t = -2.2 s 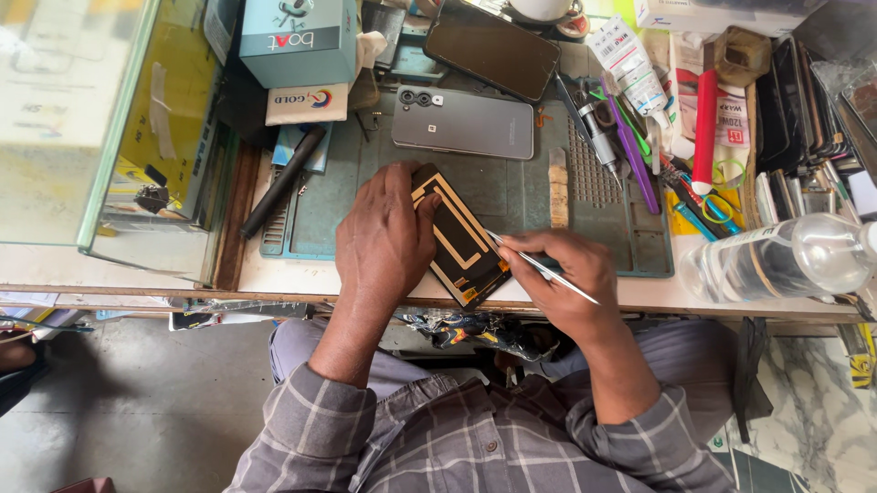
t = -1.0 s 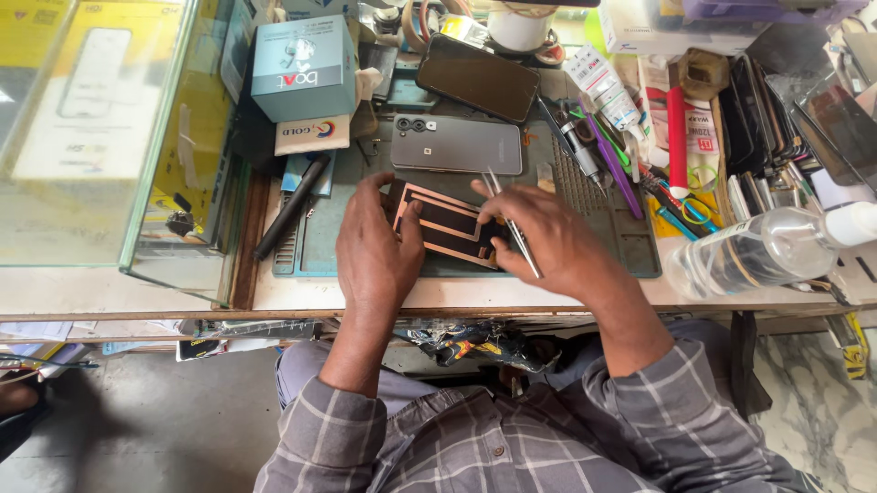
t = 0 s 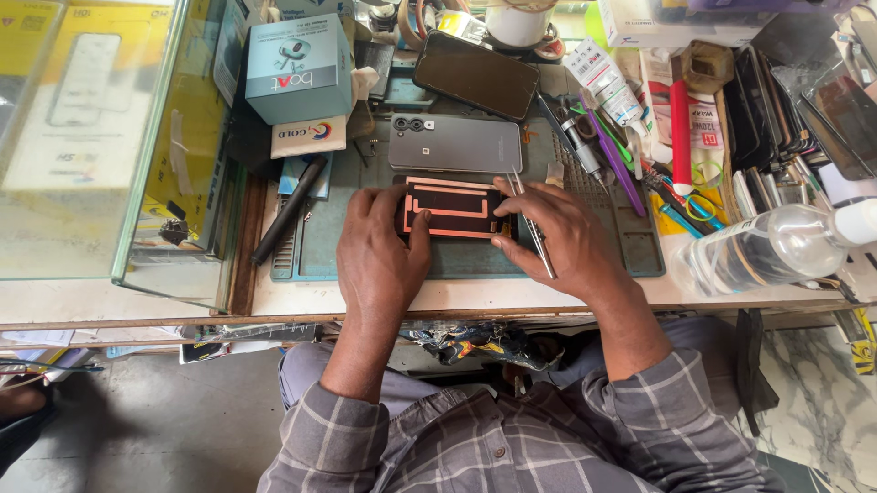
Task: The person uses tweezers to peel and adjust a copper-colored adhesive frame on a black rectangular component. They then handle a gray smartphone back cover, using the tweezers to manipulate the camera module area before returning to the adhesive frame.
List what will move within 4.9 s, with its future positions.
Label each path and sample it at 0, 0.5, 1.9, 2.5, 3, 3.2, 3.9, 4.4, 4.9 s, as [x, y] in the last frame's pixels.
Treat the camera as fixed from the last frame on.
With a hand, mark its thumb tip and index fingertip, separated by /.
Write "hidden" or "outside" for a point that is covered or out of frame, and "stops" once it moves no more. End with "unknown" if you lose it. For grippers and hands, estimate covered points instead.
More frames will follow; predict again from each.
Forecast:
black display panel with copper adhesive strips: [452, 208] [460, 205] [481, 205] [492, 208] [506, 210] [496, 211] stops
metal tweezers: [532, 226] [537, 235] [596, 218] [587, 214] [596, 217] [592, 215] [580, 219] stops
left hand: [423, 215]/[401, 189] [428, 220]/[411, 195] [445, 241]/[430, 195] [455, 250]/[440, 199] [457, 238]/[438, 189] [416, 258]/[325, 172] outside outside outside
right hand: [498, 242]/[506, 213] [501, 233]/[512, 218] [579, 189]/[577, 171] [561, 185]/[568, 169] [558, 193]/[575, 170] [550, 192]/[568, 177] [540, 199]/[557, 183] stops

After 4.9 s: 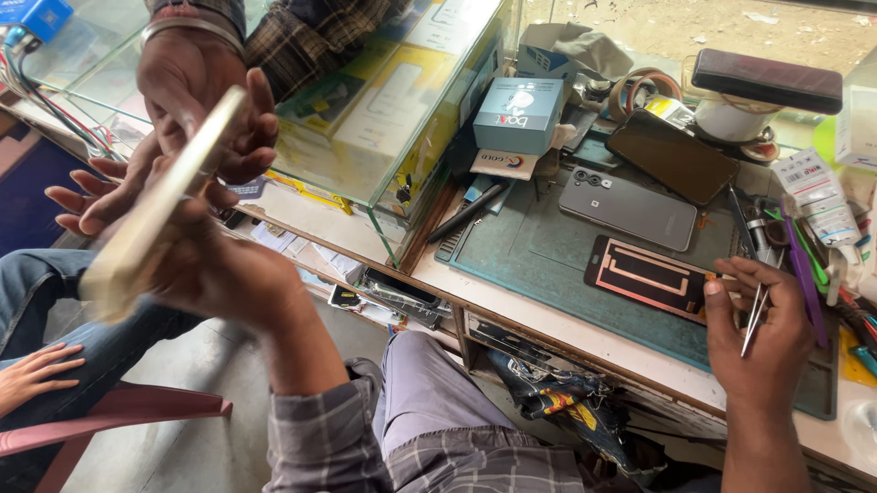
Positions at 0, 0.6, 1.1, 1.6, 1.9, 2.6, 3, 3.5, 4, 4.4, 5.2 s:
black display panel with copper adhesive strips: [651, 278] [651, 278] [651, 278] [651, 278] [651, 278] [651, 278] [651, 278] [651, 278] [670, 282] [661, 307] [648, 313]
metal tweezers: [754, 319] [756, 319] [757, 318] [761, 320] [762, 322] [787, 325] [777, 328] [775, 340] [768, 341] [837, 364] [783, 395]
pale gold smartphone: [167, 203] [523, 189] [547, 211] [491, 244] [340, 192] hidden hidden hidden hidden hidden hidden
left hand: [194, 190]/[89, 193] [488, 211]/[469, 158] [507, 207]/[509, 175] [420, 217]/[525, 170] [263, 203]/[352, 125] [244, 206]/[252, 169] unknown
right hand: [713, 283]/[739, 271] [718, 282]/[742, 266] [717, 279]/[739, 264] [719, 280]/[742, 265] [722, 282]/[745, 266] [756, 285]/[779, 267] [765, 286]/[779, 270] [760, 313]/[764, 301] [753, 320]/[754, 311] [816, 325]/[818, 303] [743, 362]/[758, 355]

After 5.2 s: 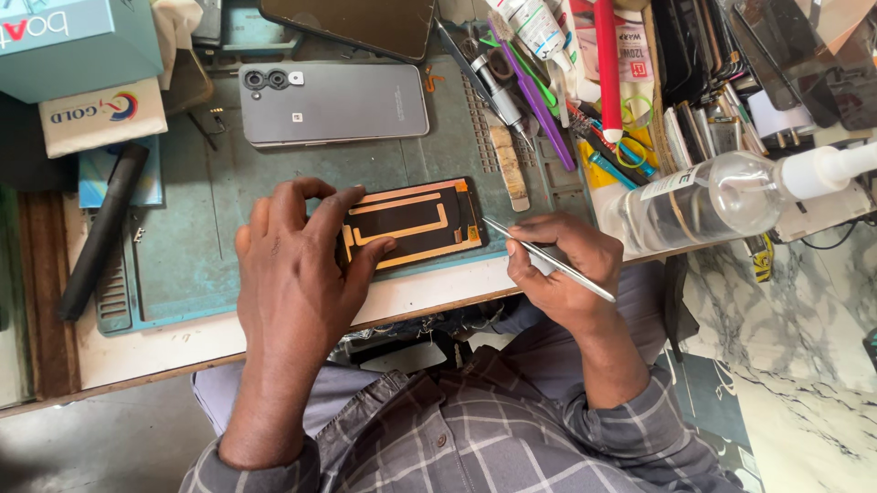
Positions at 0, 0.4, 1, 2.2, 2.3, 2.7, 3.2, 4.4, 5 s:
metal tweezers: [551, 260] [543, 267] [543, 265] [540, 260] [548, 264] [537, 267] [537, 268] [521, 250] [536, 253]
left hand: [389, 244]/[354, 190] [403, 265]/[361, 197] [404, 268]/[359, 199] [399, 263]/[357, 194] stops
right hand: [511, 240]/[520, 228] [501, 241]/[513, 234] [503, 242]/[512, 235] [503, 239]/[515, 231] [502, 240]/[514, 232] [496, 243]/[510, 237] [494, 245]/[508, 239] [484, 225]/[493, 214] [493, 232]/[504, 223]

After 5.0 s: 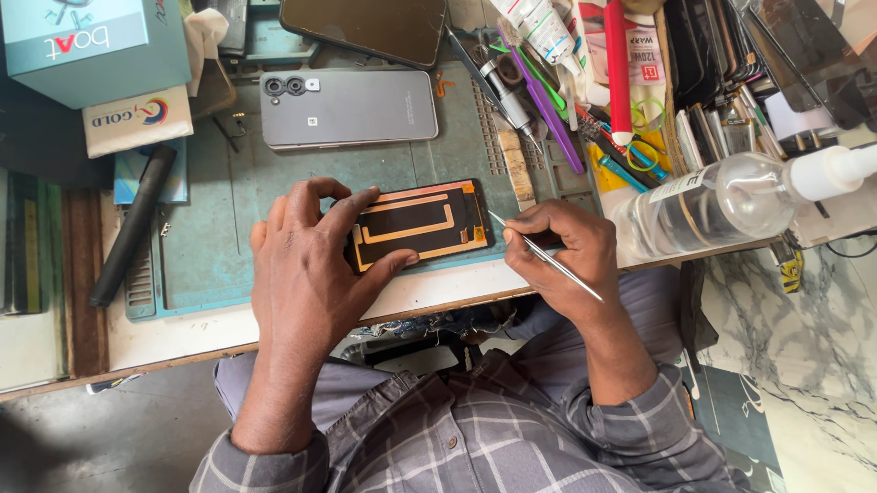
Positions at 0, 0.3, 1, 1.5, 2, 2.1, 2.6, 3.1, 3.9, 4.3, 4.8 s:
black display panel with copper adhesive strips: [417, 223] [417, 224] [418, 231] [418, 231] [418, 231] [418, 231] [404, 224] [312, 247] [322, 289] [343, 247] [374, 251]
metal tweezers: [547, 256] [540, 257] [524, 313] [518, 371] [577, 251] [556, 250] [526, 255] [519, 258] [531, 153] [509, 176] [483, 204]
left hand: [411, 263]/[369, 197] [411, 263]/[370, 198] [433, 285]/[419, 234] [424, 368]/[393, 364] [388, 309]/[361, 301] [366, 283]/[339, 260] [339, 255]/[323, 208] [247, 286]/[228, 230] [271, 338]/[260, 282] [276, 289]/[266, 232] [276, 217]/[297, 170]
right hand: [505, 235]/[515, 226] [502, 233]/[513, 225] [478, 293]/[488, 280] [472, 385]/[471, 361] [533, 223]/[533, 197] [522, 219]/[524, 197] [490, 227]/[494, 204] [485, 236]/[488, 208] [572, 169]/[537, 155] [525, 174]/[489, 152] [435, 244]/[426, 205]

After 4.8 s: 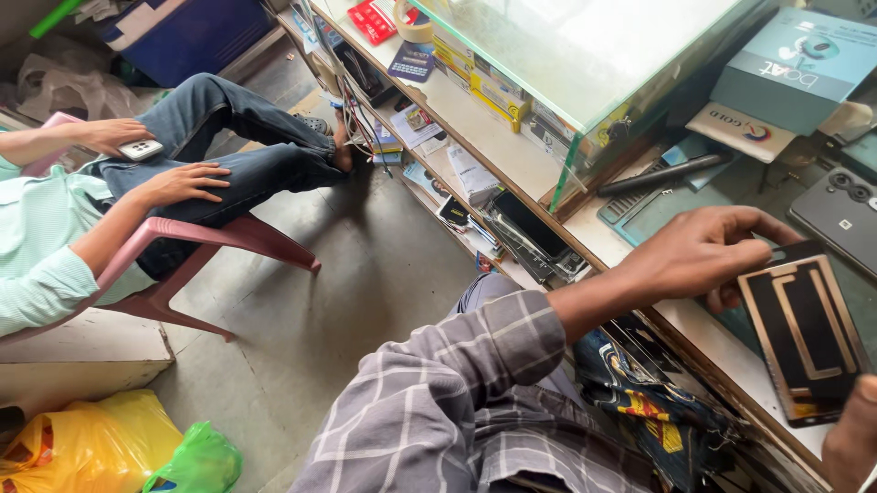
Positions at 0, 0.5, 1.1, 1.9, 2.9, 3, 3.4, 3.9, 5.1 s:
black display panel with copper adhesive strips: [804, 333] [795, 337] [790, 331] [781, 328] [799, 311] [807, 314] [805, 311] [798, 308] [803, 304]
metal tweezers: outside [859, 392] [856, 382] [821, 380] [818, 366] [825, 370] [827, 374] [824, 378] [836, 373]
left hand: [759, 250]/[788, 240] [766, 270]/[787, 250] [783, 281]/[787, 254] [770, 280]/[780, 250] [770, 282]/[794, 212] [773, 283]/[794, 209] [774, 287]/[752, 258] [760, 271]/[764, 253] [737, 298]/[764, 243]
right hand: [819, 379]/[840, 349] [793, 364]/[826, 336] [790, 357]/[822, 324] [732, 368]/[798, 327] [759, 350]/[793, 314] [759, 350]/[796, 316] [764, 348]/[800, 324] [747, 351]/[798, 327] [749, 351]/[814, 321]

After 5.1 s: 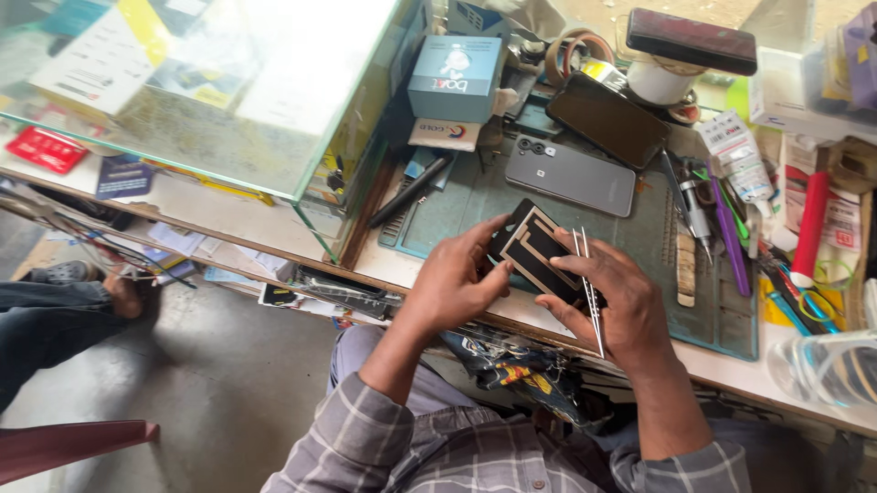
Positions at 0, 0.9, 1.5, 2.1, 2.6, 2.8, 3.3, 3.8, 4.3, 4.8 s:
black display panel with copper adhesive strips: [544, 253] [554, 266] [560, 269] [546, 257] stops
metal tweezers: [589, 290] [667, 291] [719, 300] [605, 282] [584, 291] stops
left hand: [509, 268]/[506, 217] [526, 271]/[512, 210] [530, 274]/[517, 209] [529, 271]/[513, 210] [527, 271]/[511, 215] [527, 269]/[510, 215] [528, 268]/[511, 220] [506, 260]/[510, 220] [492, 261]/[510, 217] [499, 263]/[506, 230]
right hand: [538, 304]/[558, 260] [610, 289]/[635, 236] [699, 284]/[702, 244] [544, 295]/[576, 244] [531, 308]/[554, 251] [530, 308]/[552, 253] stops

